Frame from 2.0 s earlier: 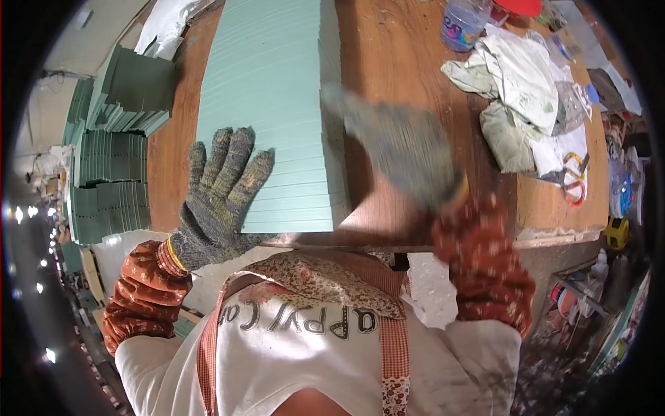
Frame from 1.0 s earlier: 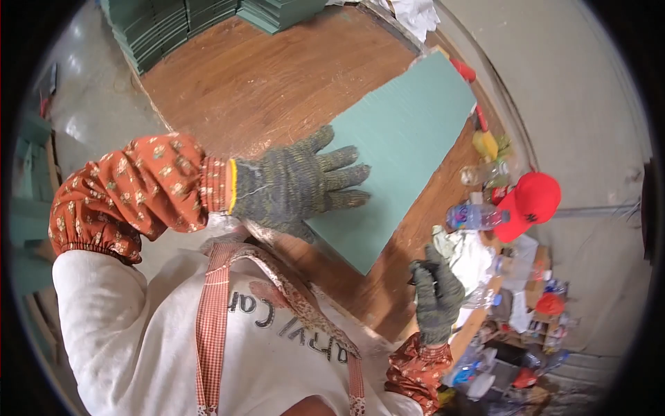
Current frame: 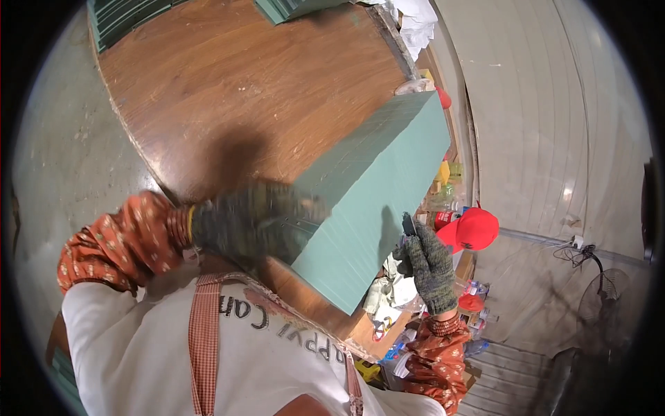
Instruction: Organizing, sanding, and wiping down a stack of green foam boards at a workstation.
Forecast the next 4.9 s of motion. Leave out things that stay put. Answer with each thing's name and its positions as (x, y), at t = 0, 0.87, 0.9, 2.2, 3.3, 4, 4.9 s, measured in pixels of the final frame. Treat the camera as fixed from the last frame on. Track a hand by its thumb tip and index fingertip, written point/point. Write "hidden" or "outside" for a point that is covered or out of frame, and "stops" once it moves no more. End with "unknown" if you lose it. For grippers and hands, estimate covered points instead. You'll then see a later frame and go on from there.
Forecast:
small dark scraper blade: (408, 224) (345, 198) (341, 207) (375, 165) (324, 198) (430, 106) (404, 124)
left hand: (283, 256)/(310, 238) (272, 270)/(283, 211) (274, 275)/(282, 217) (278, 258)/(289, 218) (270, 255)/(279, 215) (269, 249)/(279, 219) (322, 309)/(338, 304)
right hand: (410, 240)/(405, 221) (356, 224)/(345, 201) (354, 224)/(342, 204) (388, 181)/(374, 161) (365, 208)/(329, 194) (435, 116)/(433, 106) (426, 142)/(407, 118)

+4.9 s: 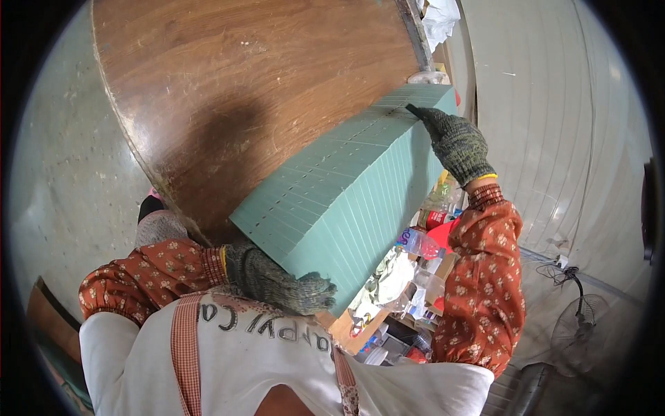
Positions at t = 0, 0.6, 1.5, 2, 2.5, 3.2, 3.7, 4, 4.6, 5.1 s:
small dark scraper blade: (414, 110) (305, 262) (399, 180) hidden hidden hidden (341, 245) (345, 231) (353, 202) (360, 179)
left hand: (303, 302)/(321, 297) (302, 292)/(325, 289) (309, 293)/(336, 287) (290, 261)/(318, 183) (290, 259)/(319, 188) (312, 132)/(350, 104) (261, 246)/(292, 213) (267, 295)/(308, 215) (265, 276)/(300, 202) (271, 264)/(294, 209)
right hand: (435, 132)/(417, 105) (344, 265)/(328, 237) (423, 206)/(415, 188) (368, 266)/(364, 253) (353, 261)/(353, 250) (364, 288)/(372, 259) (365, 274)/(372, 237) (403, 295)/(402, 285) (325, 303)/(334, 256) (370, 239)/(355, 186)

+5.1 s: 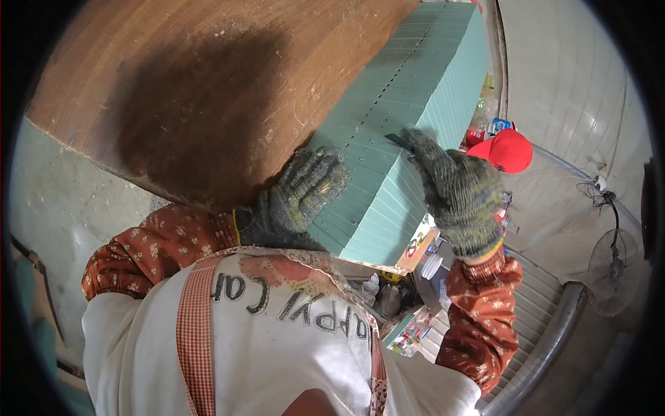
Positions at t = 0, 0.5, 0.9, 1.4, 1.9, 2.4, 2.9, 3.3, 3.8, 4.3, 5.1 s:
small dark scraper blade: (398, 141) (366, 181) (420, 91) (406, 115) (427, 75) (434, 83) (366, 154) (406, 85) (398, 105) (422, 103) (428, 50)
left hand: (328, 227)/(337, 171) (321, 220)/(326, 170) (314, 207)/(327, 178) (310, 200)/(323, 175) (311, 204)/(323, 178) (312, 209)/(325, 182) (305, 210)/(317, 184) (307, 209)/(320, 181) (311, 205)/(324, 177) (321, 120)/(346, 93) outside
right hand: (415, 197)/(395, 152) (407, 221)/(401, 205) (431, 154)/(430, 139) (437, 128)/(418, 105) (438, 93)/(420, 69) (440, 106)/(425, 82) (422, 146)/(399, 124) (436, 109)/(416, 86) (440, 106)/(420, 83) (443, 127)/(429, 103) (440, 61)/(434, 56)

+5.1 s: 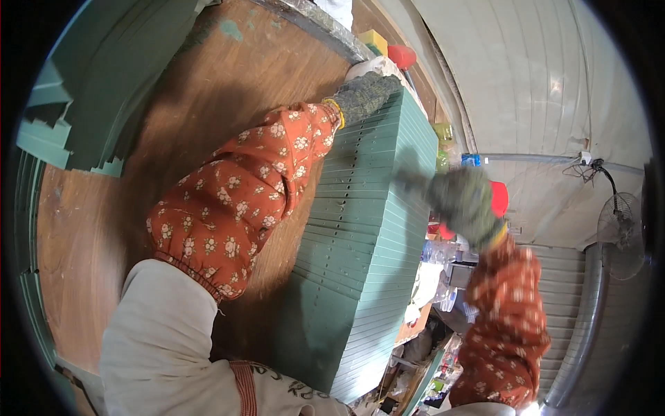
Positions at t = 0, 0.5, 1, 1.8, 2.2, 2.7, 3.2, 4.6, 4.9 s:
small dark scraper blade: (401, 180) (377, 266) (402, 145) (426, 102) (411, 103) (407, 135) (444, 98) (433, 87) (450, 84)
left hand: (390, 75)/(396, 72) (396, 71)/(400, 75) (402, 77)/(408, 84) (396, 68)/(401, 77) (404, 72)/(408, 84) (400, 73)/(398, 78) (406, 81)/(406, 74) (393, 81)/(398, 84) (400, 82)/(399, 84)
right hand: (415, 195)/(409, 184) (405, 248)/(390, 236) (415, 174)/(411, 160) (440, 114)/(431, 107) (430, 120)/(423, 109) (429, 139)/(426, 128) (441, 106)/(438, 97) (431, 94)/(430, 89) (450, 93)/(453, 88)

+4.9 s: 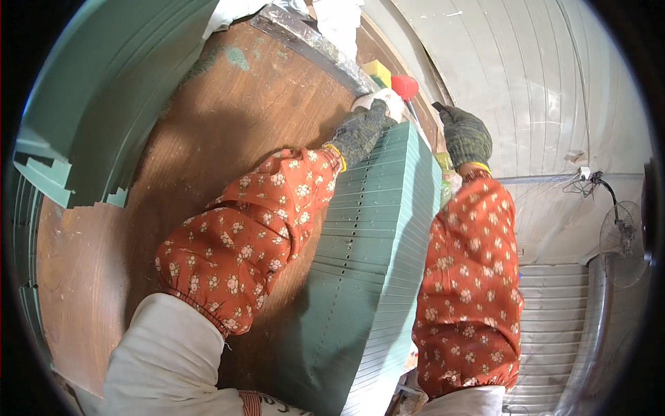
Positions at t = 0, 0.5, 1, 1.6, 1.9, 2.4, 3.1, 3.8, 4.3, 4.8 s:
small dark scraper blade: (437, 107) (409, 124) (418, 119) (391, 119) (412, 111) (407, 117) (402, 110) (393, 185) (387, 194) (407, 149)
left hand: (389, 108)/(387, 110) (396, 127)/(396, 121) (369, 133)/(378, 123) (376, 138)/(386, 125) (378, 136)/(385, 121) (380, 134)/(388, 123) (371, 137)/(374, 133) (387, 123)/(391, 114) (393, 116)/(394, 113) (385, 139)/(393, 129)
right hand: (438, 116)/(440, 111) (423, 142)/(421, 135) (424, 138)/(418, 116) (427, 153)/(400, 129) (425, 130)/(408, 107) (433, 139)/(407, 118) (428, 121)/(404, 109) (425, 191)/(397, 184) (418, 201)/(388, 186) (436, 173)/(408, 148)

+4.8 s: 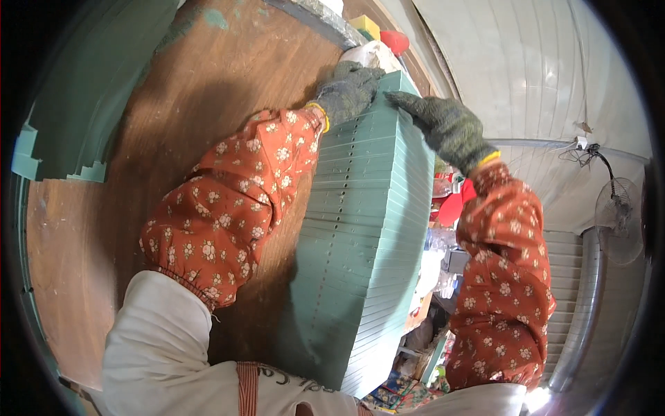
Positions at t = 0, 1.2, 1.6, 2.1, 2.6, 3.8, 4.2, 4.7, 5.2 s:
small dark scraper blade: (392, 97) (379, 111) (358, 287) (346, 280) (362, 297) (444, 273) (345, 276) (347, 380) (356, 311)
left hand: (368, 90)/(376, 80) (317, 338)/(311, 297) (321, 322)/(319, 293) (312, 323)/(309, 291) (326, 328)/(322, 293) (311, 315)/(312, 286) (323, 334)/(321, 299) (330, 337)/(319, 292) (338, 341)/(331, 299)
right hand: (424, 121)/(393, 95) (417, 125)/(374, 111) (369, 290)/(359, 280) (371, 276)/(347, 271) (380, 304)/(360, 291) (433, 281)/(446, 266) (365, 302)/(347, 277) (373, 380)/(344, 373) (377, 337)/(364, 314)

